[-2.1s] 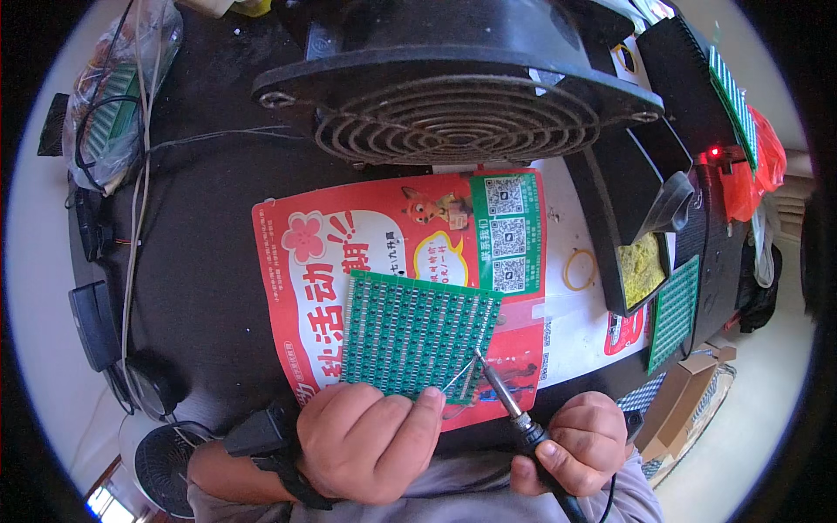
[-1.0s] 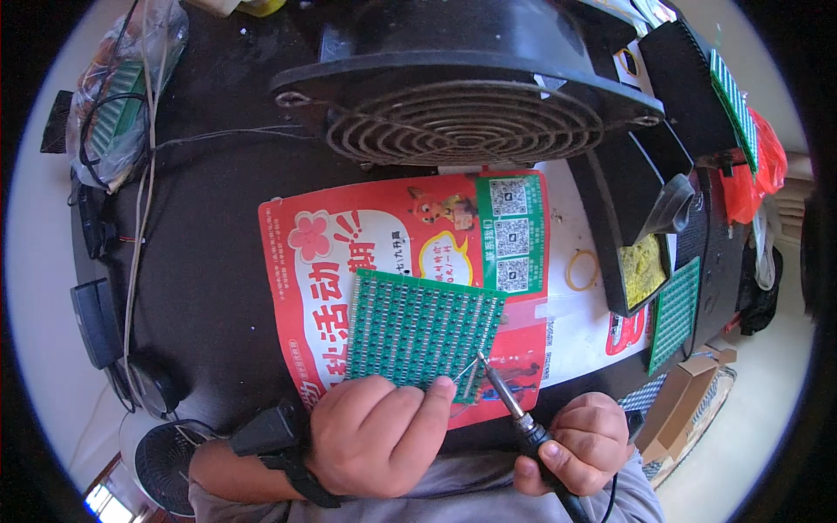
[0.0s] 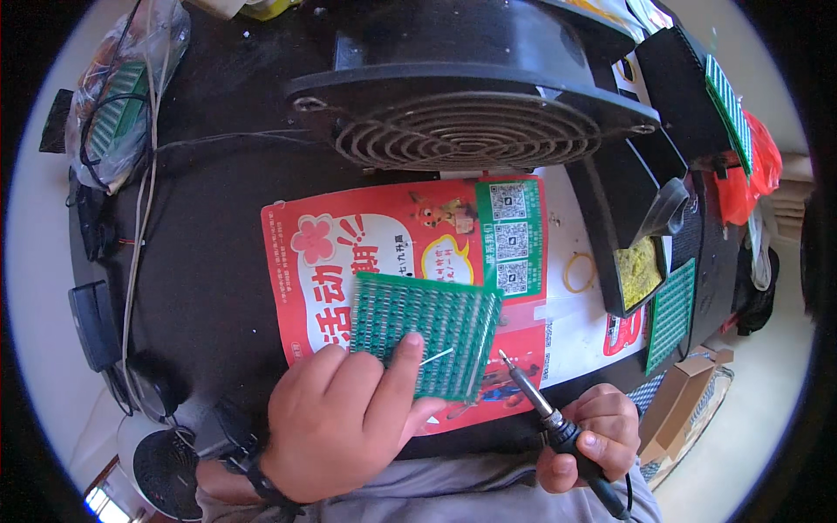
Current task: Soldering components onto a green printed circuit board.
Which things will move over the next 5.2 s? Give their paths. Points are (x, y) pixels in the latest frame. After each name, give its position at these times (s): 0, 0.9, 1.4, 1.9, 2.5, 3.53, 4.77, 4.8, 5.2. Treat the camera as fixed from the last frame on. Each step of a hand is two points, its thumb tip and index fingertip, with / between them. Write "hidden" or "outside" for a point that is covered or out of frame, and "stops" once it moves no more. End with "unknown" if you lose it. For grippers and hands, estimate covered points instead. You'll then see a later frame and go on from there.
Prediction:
green printed circuit board: (424, 337) (412, 320) stops
soldering iron: (558, 426) (535, 411) (531, 413) (530, 420) (528, 421) (528, 429) (527, 436) stops
solder wire: (435, 356) (434, 382) (454, 361) (458, 363) (464, 366) (465, 374) stops
left hand: (420, 414)/(409, 343) (412, 397)/(412, 392) (414, 395)/(420, 383) (414, 397)/(422, 383) (421, 398)/(427, 383) (417, 407)/(426, 389) (423, 403)/(427, 392) stops
right hand: (544, 451)/(582, 439) (521, 433)/(552, 425) (512, 433)/(545, 429) (511, 438)/(544, 434) (517, 444)/(543, 441) (517, 452)/(543, 450) (514, 453)/(537, 454) stops

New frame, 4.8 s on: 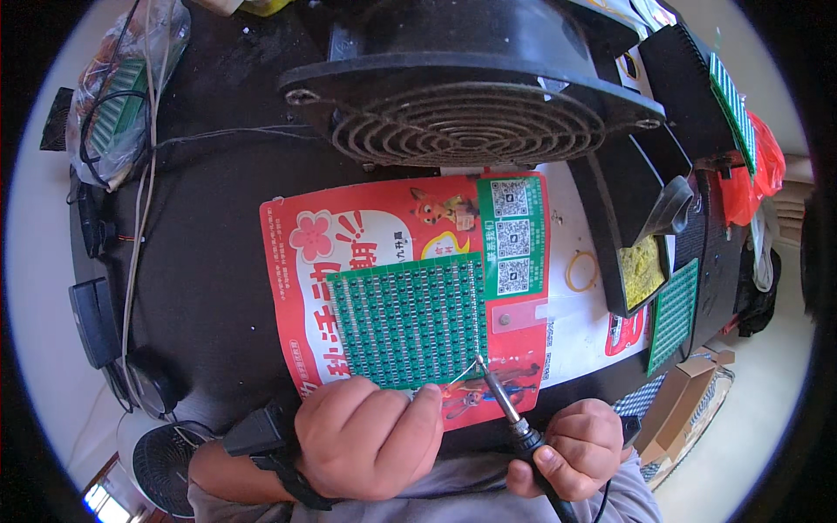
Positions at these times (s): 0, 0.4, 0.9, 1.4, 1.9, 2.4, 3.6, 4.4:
soldering iron: (524, 437) (522, 436) (521, 437) (522, 439) (522, 440) (522, 440) (545, 449) (557, 435)
left hand: (420, 403)/(424, 393) (422, 406)/(428, 391) (422, 404)/(430, 386) (423, 408)/(434, 388) (427, 408)/(438, 386) (428, 409)/(439, 387) (426, 411)/(435, 394) (426, 413)/(435, 393)
right hand: (512, 454)/(535, 457) (509, 454)/(530, 456) (514, 455)/(536, 458) (508, 459)/(532, 461) (508, 462)/(533, 461) (509, 458)/(535, 459) (533, 470)/(562, 462) (559, 458)/(584, 434)

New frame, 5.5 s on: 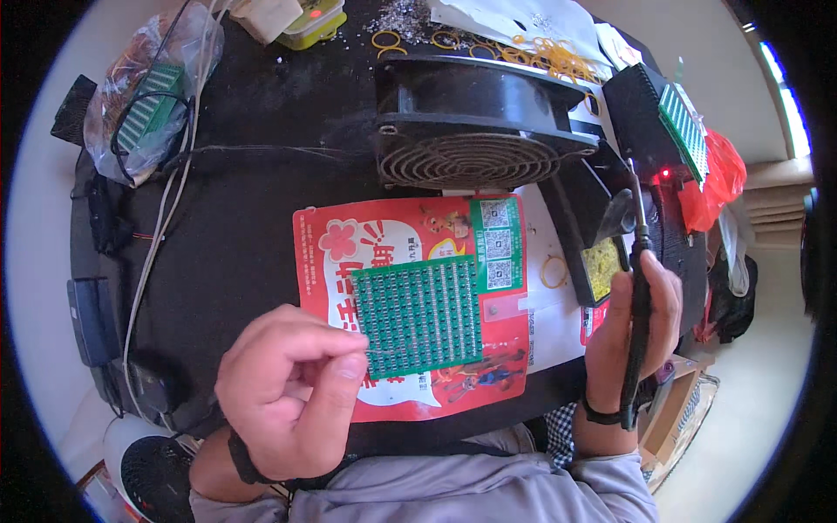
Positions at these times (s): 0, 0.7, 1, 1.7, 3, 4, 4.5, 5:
soldering iron: (641, 281) (602, 366) (576, 375) (564, 376) (565, 372) (581, 369) (574, 367) (568, 364)
solder wire: (388, 352) (441, 361) (441, 363) (447, 360) (447, 356) (448, 347) (419, 357) (444, 348)
left hand: (353, 354)/(359, 342) (391, 370)/(399, 360) (395, 375)/(401, 370) (398, 374)/(403, 368) (401, 371)/(405, 362) (393, 363)/(404, 353) (363, 368)/(365, 351) (380, 359)/(382, 340)
right hand: (625, 282)/(659, 262) (632, 366)/(627, 343) (585, 382)/(601, 355) (564, 380)/(587, 356) (565, 378)/(586, 353) (583, 385)/(609, 353) (575, 377)/(599, 350) (574, 376)/(591, 350)

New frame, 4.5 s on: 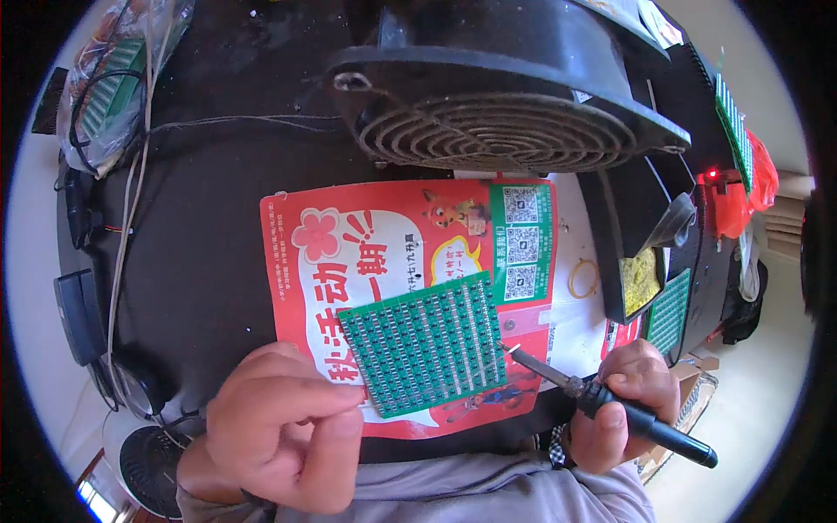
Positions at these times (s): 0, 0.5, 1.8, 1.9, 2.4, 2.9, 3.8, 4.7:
soldering iron: (595, 397) (589, 393) (597, 395) (596, 396) (592, 393) (581, 389) (559, 382) (543, 389)
solder wire: (416, 392) (447, 376) (450, 373) (446, 375) (446, 372) (406, 370) (413, 363) (425, 357)
left hand: (348, 401)/(347, 388) (369, 385)/(371, 368) (390, 388)/(394, 378) (392, 391)/(393, 382) (390, 386)/(394, 379) (294, 367)/(273, 363) (371, 382)/(374, 379) (381, 380)/(381, 377)

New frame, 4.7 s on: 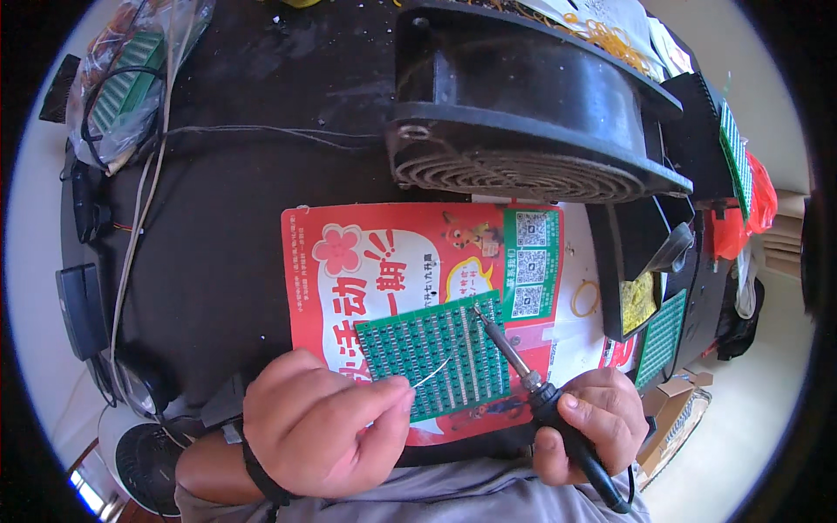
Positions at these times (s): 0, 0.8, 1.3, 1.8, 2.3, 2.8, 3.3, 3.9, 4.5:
soldering iron: (545, 401) (533, 407) (529, 410) (526, 417) (522, 416) (526, 425) (525, 425) (524, 431) (523, 432)
solder wire: (437, 370) (447, 364) (450, 365) (456, 371) (460, 371) (461, 373) (466, 373) stops
left hand: (393, 390)/(396, 388) (395, 391)/(401, 386) (397, 391)/(404, 390) (404, 397)/(415, 393) (409, 400)/(421, 397) (408, 401)/(419, 398) (412, 403)/(427, 397) stops
right hand: (540, 422)/(572, 398) (529, 435)/(551, 412) (524, 438)/(549, 418) (518, 444)/(547, 429) (512, 441)/(545, 426) (518, 454)/(552, 439) (509, 445)/(541, 433) (513, 451)/(540, 440) (508, 453)/(536, 443)

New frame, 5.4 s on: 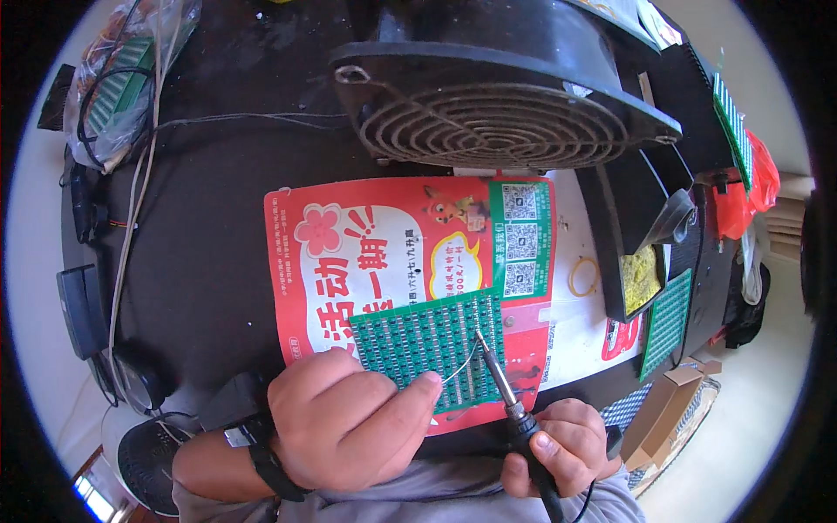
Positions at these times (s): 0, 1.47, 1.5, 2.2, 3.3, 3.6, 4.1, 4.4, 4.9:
soldering iron: (522, 425) (531, 408) (531, 408) (526, 413) (526, 418) (526, 420) (525, 421) (526, 424) (522, 411)
solder wire: (463, 365) (449, 348) (450, 348) (448, 341) (445, 362) (447, 361) (449, 358) (454, 358) (450, 344)
left hand: (409, 394)/(429, 384) (386, 383)/(398, 365) (386, 384)/(398, 365) (386, 385)/(401, 364) (385, 391)/(392, 382) (386, 388)/(394, 384) (395, 388)/(407, 379) (399, 391)/(411, 382) (404, 381)/(416, 369)
right hand: (512, 454)/(542, 441) (514, 438)/(550, 415) (513, 438)/(549, 415) (513, 441)/(548, 419) (513, 443)/(545, 426) (514, 445)/(543, 429) (512, 445)/(541, 434) (512, 447)/(541, 435) (508, 435)/(539, 422)

